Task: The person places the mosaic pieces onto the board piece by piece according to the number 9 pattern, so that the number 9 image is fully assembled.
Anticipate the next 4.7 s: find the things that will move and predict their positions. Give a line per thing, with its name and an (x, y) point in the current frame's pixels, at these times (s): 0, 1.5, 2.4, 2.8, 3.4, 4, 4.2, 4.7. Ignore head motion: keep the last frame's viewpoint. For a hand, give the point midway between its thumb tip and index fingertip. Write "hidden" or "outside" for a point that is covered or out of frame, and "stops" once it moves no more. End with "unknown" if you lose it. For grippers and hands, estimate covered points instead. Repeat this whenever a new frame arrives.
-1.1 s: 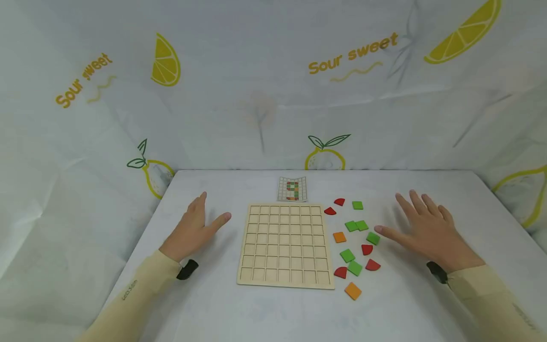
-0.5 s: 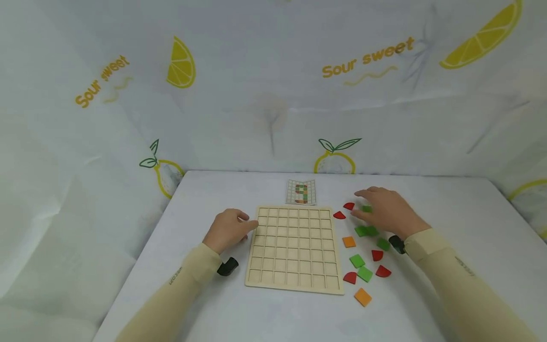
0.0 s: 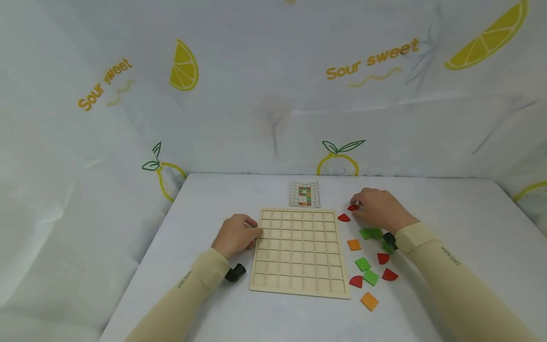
red quarter-circle tile: (353, 207) (302, 212) (285, 224) stops
right hand: (361, 211) (308, 217) (292, 227) (292, 226) (291, 226) (292, 227) (292, 226) (334, 215)

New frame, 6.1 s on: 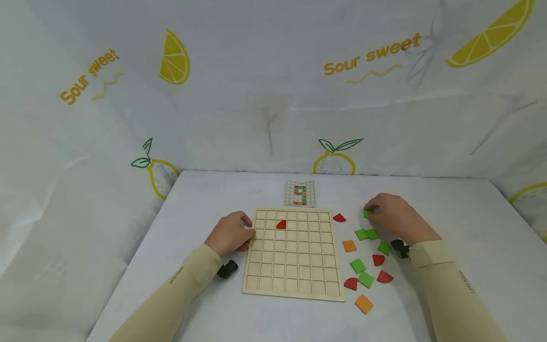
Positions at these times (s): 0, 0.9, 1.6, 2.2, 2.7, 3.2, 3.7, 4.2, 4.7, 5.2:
green square tile: (368, 213) (349, 212) (293, 219) (290, 223) stops
right hand: (375, 216) (356, 215) (299, 221) (296, 225) (296, 225) (297, 225) (298, 222) (344, 217) (380, 246) (391, 268)

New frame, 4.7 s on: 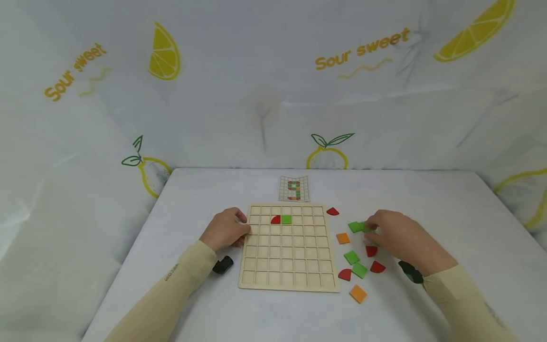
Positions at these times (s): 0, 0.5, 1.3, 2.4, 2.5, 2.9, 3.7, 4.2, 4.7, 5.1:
red quarter-circle tile: (371, 251) (371, 251) (365, 243) (300, 215) (299, 215) (296, 217) stops
right hand: (373, 238) (384, 258) (372, 248) (306, 221) (304, 221) (303, 222) (302, 221) (304, 220) (356, 219) (378, 234)

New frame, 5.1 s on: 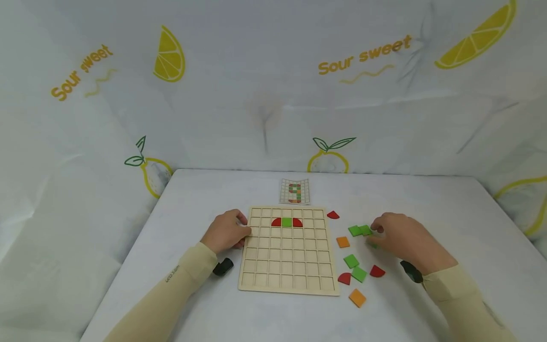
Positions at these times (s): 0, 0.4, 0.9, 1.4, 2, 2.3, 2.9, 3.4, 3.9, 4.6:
green square tile: (374, 243) (373, 240) (375, 239) (347, 228) (297, 224) (280, 227) (274, 231) stops
right hand: (378, 239) (383, 246) (386, 244) (356, 234) (308, 226) (291, 231) (285, 232) stops

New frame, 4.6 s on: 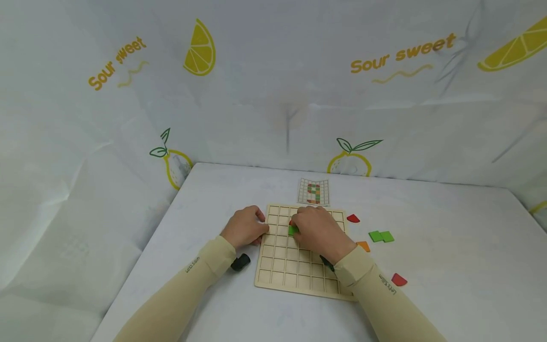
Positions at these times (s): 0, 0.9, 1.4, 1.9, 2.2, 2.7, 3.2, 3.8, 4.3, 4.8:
green square tile: (386, 237) (388, 236) (388, 235) (387, 236) (390, 237) (386, 235) (353, 230) (322, 232) (316, 233) (316, 233)
right hand: (302, 232) (369, 230) (394, 241) (397, 242) (399, 242) (394, 242) (359, 235) (330, 235) stops

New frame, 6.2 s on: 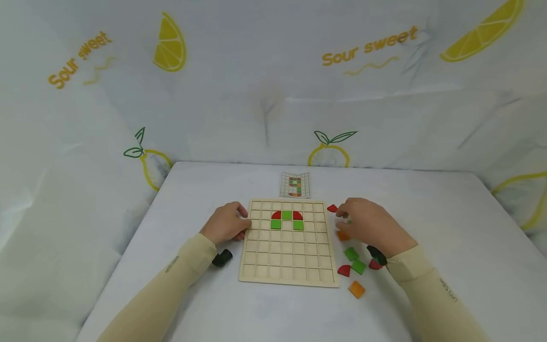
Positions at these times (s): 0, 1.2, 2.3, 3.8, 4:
red quarter-circle tile: (375, 265) (381, 266) (326, 232) (277, 233) (276, 232)
right hand: (344, 224) (389, 275) (334, 239) (287, 239) (285, 239)

